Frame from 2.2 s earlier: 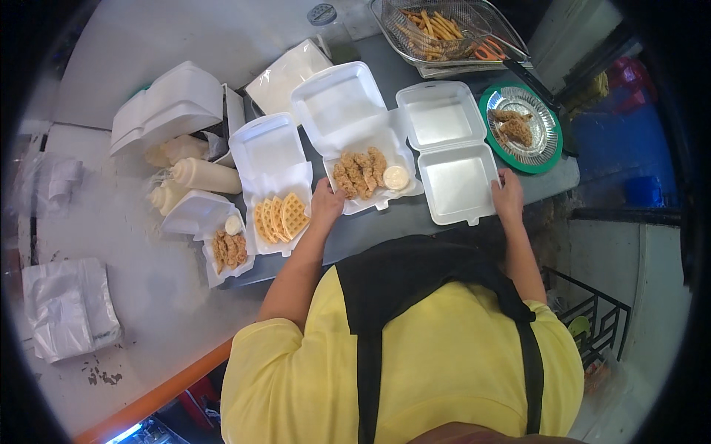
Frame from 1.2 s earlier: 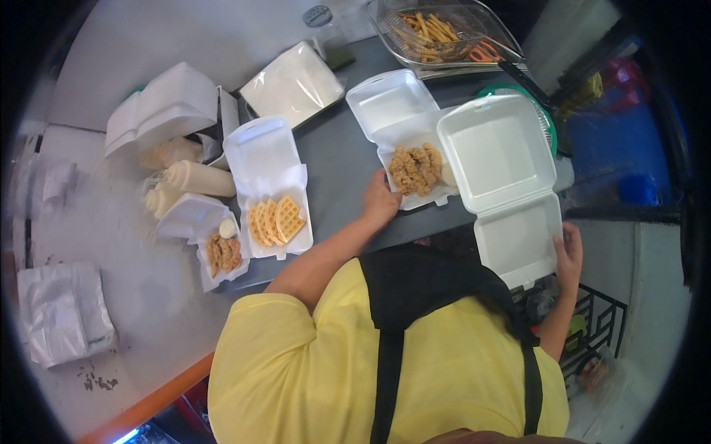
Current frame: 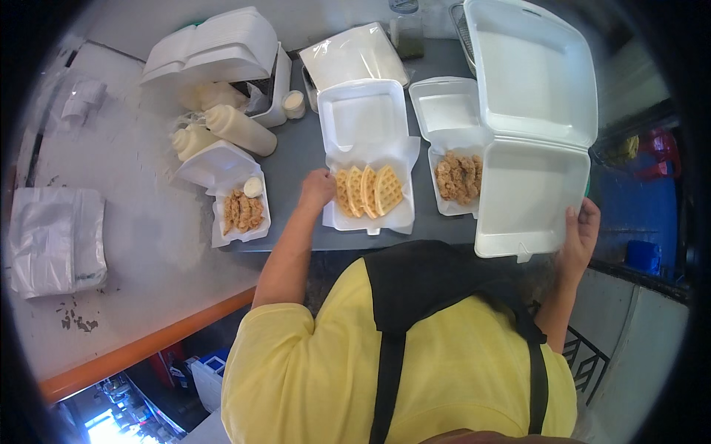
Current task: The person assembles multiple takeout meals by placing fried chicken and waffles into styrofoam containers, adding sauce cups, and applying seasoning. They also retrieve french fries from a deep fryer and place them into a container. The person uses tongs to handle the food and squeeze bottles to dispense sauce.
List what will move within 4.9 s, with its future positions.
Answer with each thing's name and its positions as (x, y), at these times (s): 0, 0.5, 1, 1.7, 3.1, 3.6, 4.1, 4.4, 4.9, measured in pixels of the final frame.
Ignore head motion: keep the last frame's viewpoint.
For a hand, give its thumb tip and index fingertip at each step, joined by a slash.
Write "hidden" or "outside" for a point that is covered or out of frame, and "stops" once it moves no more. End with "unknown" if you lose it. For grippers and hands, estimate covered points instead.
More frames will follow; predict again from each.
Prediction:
empty white foam clamshell: (533, 142) (430, 132) (305, 173) (311, 177) (306, 182) stops
foam clamshell with waffles: (367, 158) (364, 169) (364, 169) (365, 164) (381, 150) stops
pack of pre-cut greaseproof paper: (353, 58) (353, 58) (353, 58) (353, 58) (350, 55) (343, 47) (344, 26) (295, 51) (218, 268)
left hand: (330, 176)/(329, 177) (323, 163)/(323, 168) (287, 195)/(274, 172) (303, 196)/(296, 191) (298, 115)/(289, 107) (354, 72)/(349, 68) (315, 37)/(313, 28) (237, 98)/(233, 96) (215, 281)/(207, 256)
right hand: (571, 209)/(576, 197) (494, 180)/(495, 166) (358, 199)/(360, 187) (364, 224)/(372, 202) (402, 90)/(398, 85) (375, 50)/(376, 51) (377, 25)/(385, 19) (370, 63)/(347, 62) (268, 271)/(240, 227)

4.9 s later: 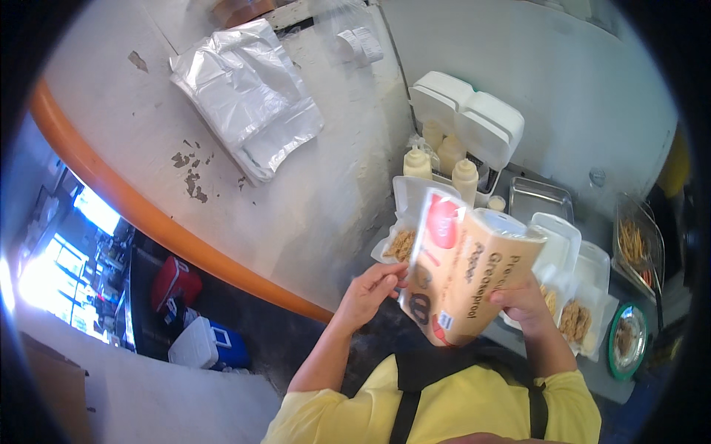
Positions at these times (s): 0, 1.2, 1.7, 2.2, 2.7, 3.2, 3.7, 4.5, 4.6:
pack of pre-cut greaseproof paper: (464, 272) (409, 272) (410, 270) (397, 320) (299, 358) (281, 337) (326, 248) (366, 187) (371, 184)
white greaseproof paper sheet: hidden (316, 262) (291, 290) (240, 274) (302, 307) (284, 287) (323, 203) (385, 140) (381, 134)
left hand: (399, 282)/(398, 258) (346, 302)/(348, 276) (313, 292)/(306, 279) (204, 265)/(205, 261) (316, 303)/(317, 300) (236, 294)/(241, 263) (312, 285)/(321, 260) (333, 213)/(325, 199) (332, 207)/(323, 192)
right hand: (493, 300)/(486, 258) (462, 270)/(445, 248) (474, 266)/(462, 236) (455, 305)/(452, 299) (333, 339)/(330, 344) (319, 322)/(314, 321) (355, 248)/(357, 237) (417, 180)/(428, 166) (438, 170)/(449, 155)

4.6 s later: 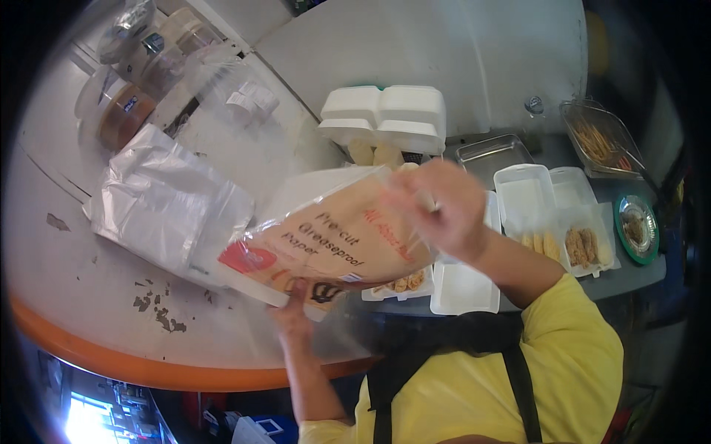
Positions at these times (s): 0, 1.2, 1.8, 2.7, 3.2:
pack of pre-cut greaseproof paper: (331, 242) (416, 364) (384, 362) (325, 51) (376, 54)
white greaseproof paper sheet: (317, 183) (386, 279) (372, 306) (475, 170) (447, 142)
left hand: (305, 278)/(290, 266) (339, 370)/(356, 348) (328, 358)/(328, 337) (269, 61)/(269, 51) (340, 49)/(343, 43)
right hand: (390, 205)/(395, 185) (404, 308)/(389, 215) (430, 282)/(433, 269) (450, 111)/(452, 97) (429, 120)/(426, 96)

